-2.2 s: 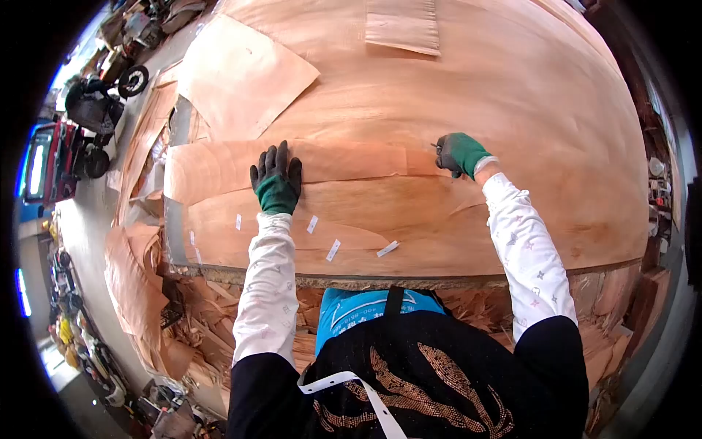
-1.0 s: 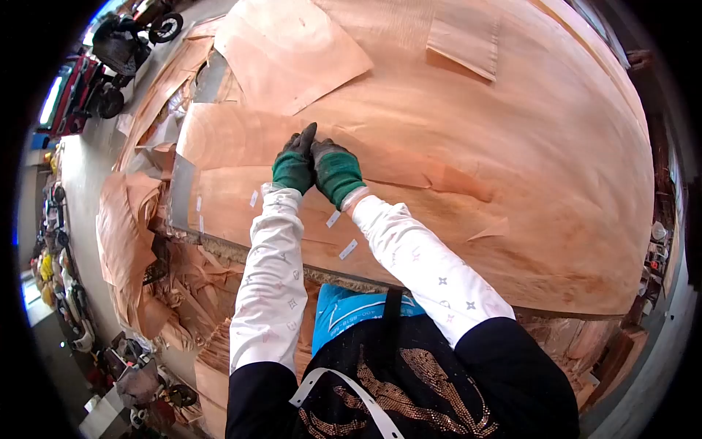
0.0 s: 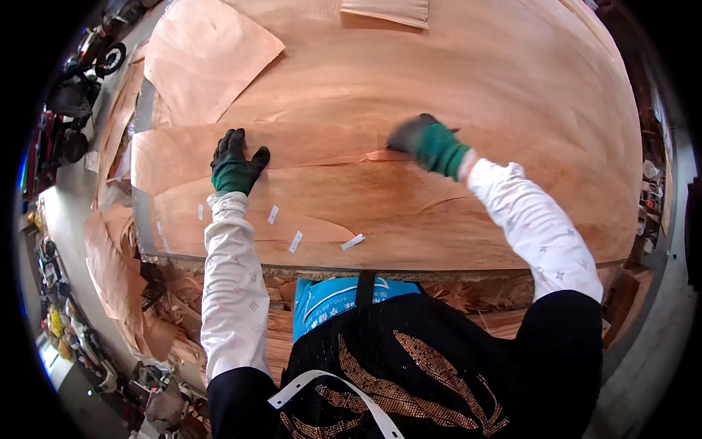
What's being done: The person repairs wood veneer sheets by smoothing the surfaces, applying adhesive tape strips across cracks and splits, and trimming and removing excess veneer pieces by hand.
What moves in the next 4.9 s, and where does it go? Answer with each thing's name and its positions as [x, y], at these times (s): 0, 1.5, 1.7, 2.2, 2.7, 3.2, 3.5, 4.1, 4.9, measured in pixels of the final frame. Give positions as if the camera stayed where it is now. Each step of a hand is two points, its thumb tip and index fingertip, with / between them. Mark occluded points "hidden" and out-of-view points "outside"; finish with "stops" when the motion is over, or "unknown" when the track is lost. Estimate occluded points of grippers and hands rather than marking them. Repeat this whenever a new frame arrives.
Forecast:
small utility knife: [419, 139] [294, 120] [293, 121] [354, 129] [331, 146] [308, 166] [307, 166] [294, 161] [314, 139]
long veneer strip: [280, 147] [280, 147] [280, 147] [280, 147] [280, 147] [233, 139] [175, 159] hidden hidden
white perforated tape strip: [342, 382] [342, 382] [342, 382] [342, 382] [342, 382] [342, 382] [342, 382] [302, 302] [269, 217]
narrow veneer offcut: hidden hidden hidden hidden [439, 146] [451, 162] stops
left hand: [263, 151]/[238, 132] [264, 153]/[243, 125] [265, 153]/[252, 130] [265, 153]/[255, 129] [267, 153]/[256, 129] [258, 152]/[249, 131] [187, 181]/[179, 167] [195, 387]/[219, 383] [247, 145]/[246, 128]
right hand: [405, 145]/[402, 145] [279, 123]/[272, 120] [272, 128]/[269, 120] [335, 133]/[328, 129] [448, 155]/[447, 146] [287, 163]/[276, 151] [284, 164]/[278, 151] [272, 155]/[268, 145] [271, 149]/[260, 133]

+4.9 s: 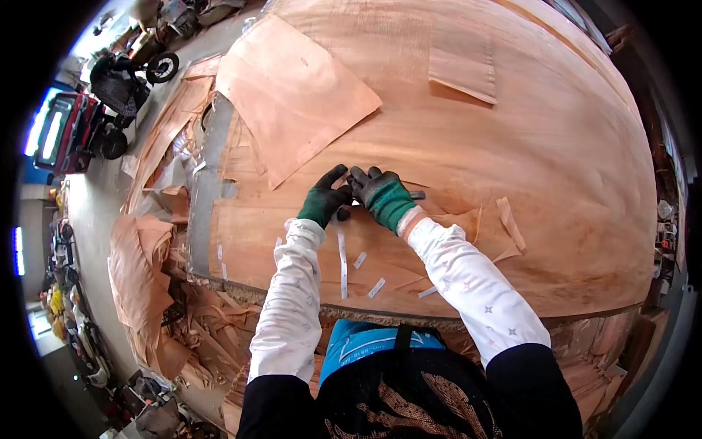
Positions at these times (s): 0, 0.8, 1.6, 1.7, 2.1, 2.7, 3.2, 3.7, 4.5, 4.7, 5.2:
small utility knife: [408, 195] [412, 213] [472, 252] [492, 266] [458, 252] [483, 240] [496, 245] [508, 250] [442, 219] [438, 215] hidden
white perforated tape strip: [343, 261] [343, 210] [348, 235] [388, 228] [425, 213] [393, 228] [452, 201] [453, 208] hidden hidden hidden
left hand: [349, 190]/[343, 173] [334, 226]/[334, 214] [348, 259]/[350, 249] [392, 256]/[392, 244] [436, 239]/[431, 216] [399, 233]/[391, 231] [464, 213]/[458, 204] [468, 220]/[457, 206] [408, 199]/[404, 206] [374, 189]/[367, 193] [329, 221]/[328, 215]
right hand: [366, 198]/[357, 181] [363, 203]/[355, 181] [426, 241]/[426, 228] [449, 254]/[451, 235] [457, 246]/[456, 226] [444, 235]/[436, 221] [482, 227]/[481, 205] [473, 233]/[470, 216] [402, 204]/[407, 187] [403, 203]/[404, 188] [488, 299]/[485, 290]

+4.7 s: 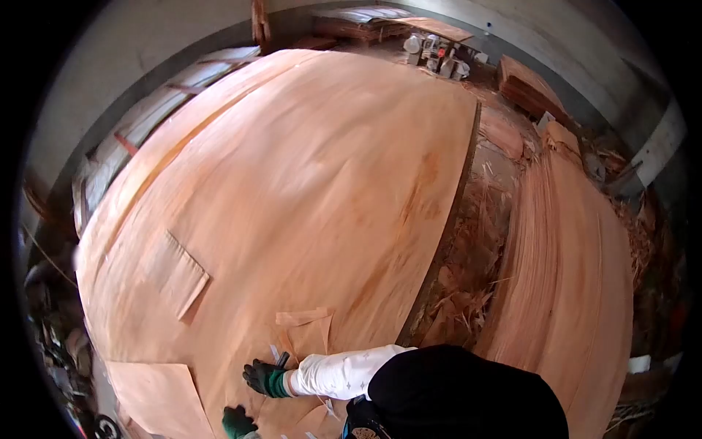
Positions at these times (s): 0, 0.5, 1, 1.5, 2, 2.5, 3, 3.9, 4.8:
small utility knife: [281, 361] hidden hidden hidden hidden hidden [169, 415] outside outside
small rectangular veneer piece: [181, 277] [181, 277] [181, 277] [181, 277] [181, 277] [169, 282] [170, 398] [295, 428] outside
large pale veneer sheet: [159, 399] [159, 399] [159, 399] [159, 399] [159, 399] [165, 397] [155, 385] [159, 370] [159, 370]
white perforated tape strip: hidden hidden [471, 422] outside outside stops
left hand: [238, 404]/[240, 409] outside outside unknown
right hand: [259, 386]/[250, 379] [357, 358]/[351, 355] [356, 376]/[342, 378] outside [195, 342]/[189, 334] [179, 293]/[180, 287] [155, 407]/[154, 403] outside outside

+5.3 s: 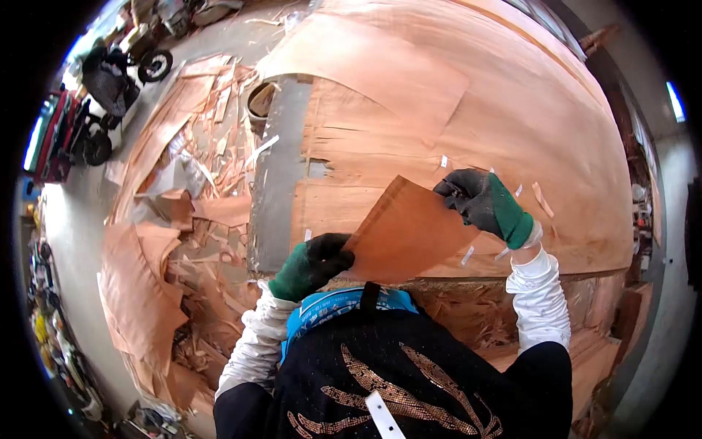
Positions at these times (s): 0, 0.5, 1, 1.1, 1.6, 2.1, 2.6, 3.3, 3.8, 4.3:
small utility knife: [458, 195] [344, 126] [336, 113] [333, 113] [354, 116] [350, 131] [333, 138] [346, 142] hidden hidden
small rectangular veneer piece: [408, 230] [332, 191] [325, 167] [326, 166] [339, 165] [336, 183] [323, 189] [332, 195] stops
left hand: [351, 257]/[352, 237] [301, 204]/[295, 197] [296, 181]/[280, 167] [297, 180]/[280, 166] [309, 190]/[294, 176] [306, 211]/[289, 193] [294, 215]/[276, 194] [302, 175]/[298, 152] [316, 178]/[313, 152] [316, 178]/[314, 149]
right hand: [448, 201]/[442, 194] [350, 132]/[351, 130] [338, 115]/[344, 115] [336, 113]/[343, 114] [356, 121]/[359, 118] [352, 133]/[356, 131] [336, 139]/[339, 138] [337, 143]/[336, 141] [348, 129]/[346, 117] [339, 137]/[337, 125]

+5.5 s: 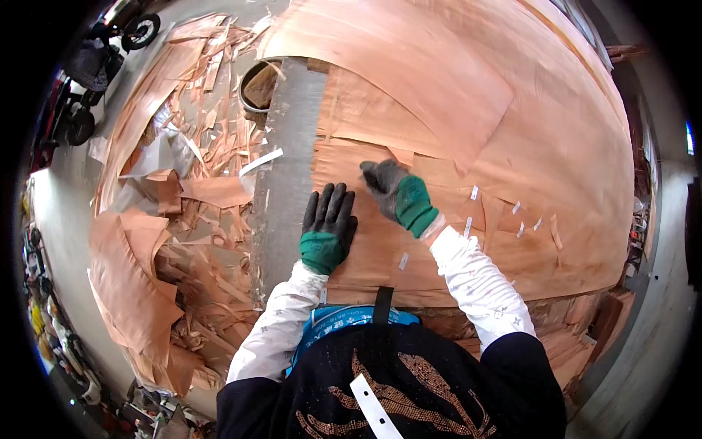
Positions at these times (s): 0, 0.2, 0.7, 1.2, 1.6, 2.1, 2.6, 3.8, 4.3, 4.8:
small utility knife: hidden hidden [391, 166] [395, 149] [395, 141] [361, 160] [364, 159] hidden hidden [424, 160]
small rectangular veneer piece: [360, 219] [359, 219] [357, 214] [357, 210] [353, 203] [343, 214] [338, 218] [362, 208] stops
left hand: [351, 219]/[350, 195] [351, 215]/[349, 191] [343, 223]/[344, 199] [347, 211]/[346, 186] [343, 204]/[342, 179] [342, 205]/[340, 181] [305, 206]/[311, 182] [339, 190]/[335, 144] stops
right hand: [375, 182]/[368, 171] [372, 187]/[367, 170] [394, 173]/[397, 150] [393, 155]/[397, 151] [391, 146]/[394, 139] [360, 164]/[359, 137] [357, 171]/[359, 142] [345, 140]/[334, 127] [396, 170]/[392, 166] [405, 177]/[392, 175]

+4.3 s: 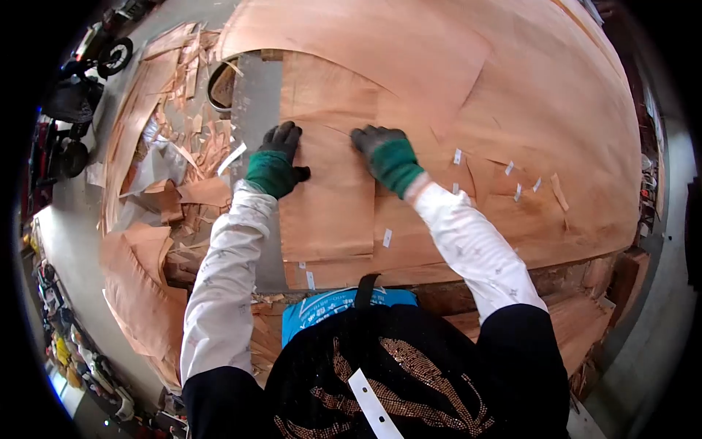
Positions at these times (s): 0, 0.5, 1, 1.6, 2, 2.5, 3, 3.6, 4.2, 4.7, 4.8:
small utility knife: hidden [392, 129] [369, 158] [342, 195] [326, 218] [417, 157] [432, 220] [394, 190] [360, 165] [317, 156] [317, 153]
white perforated tape strip: [373, 405] [373, 405] [373, 405] [373, 405] [373, 405] [373, 405] [373, 405] [373, 405] [322, 407] [308, 118] [307, 121]
left hand: [304, 172]/[297, 129] [303, 170]/[297, 129] [304, 172]/[296, 128] [293, 202]/[308, 138] [294, 199]/[310, 136] [296, 205]/[310, 136] [294, 208]/[309, 139] [297, 206]/[306, 136] [230, 313]/[245, 296] [296, 135]/[298, 122] [300, 134]/[301, 118]
right hand: [363, 143]/[358, 140] [373, 150]/[360, 150] [366, 185]/[357, 172] [306, 228]/[294, 222] [304, 224]/[299, 219] [385, 180]/[375, 176] [425, 227]/[422, 215] [332, 141]/[315, 127] [312, 154]/[313, 136] [325, 158]/[312, 136] [325, 156]/[313, 129]

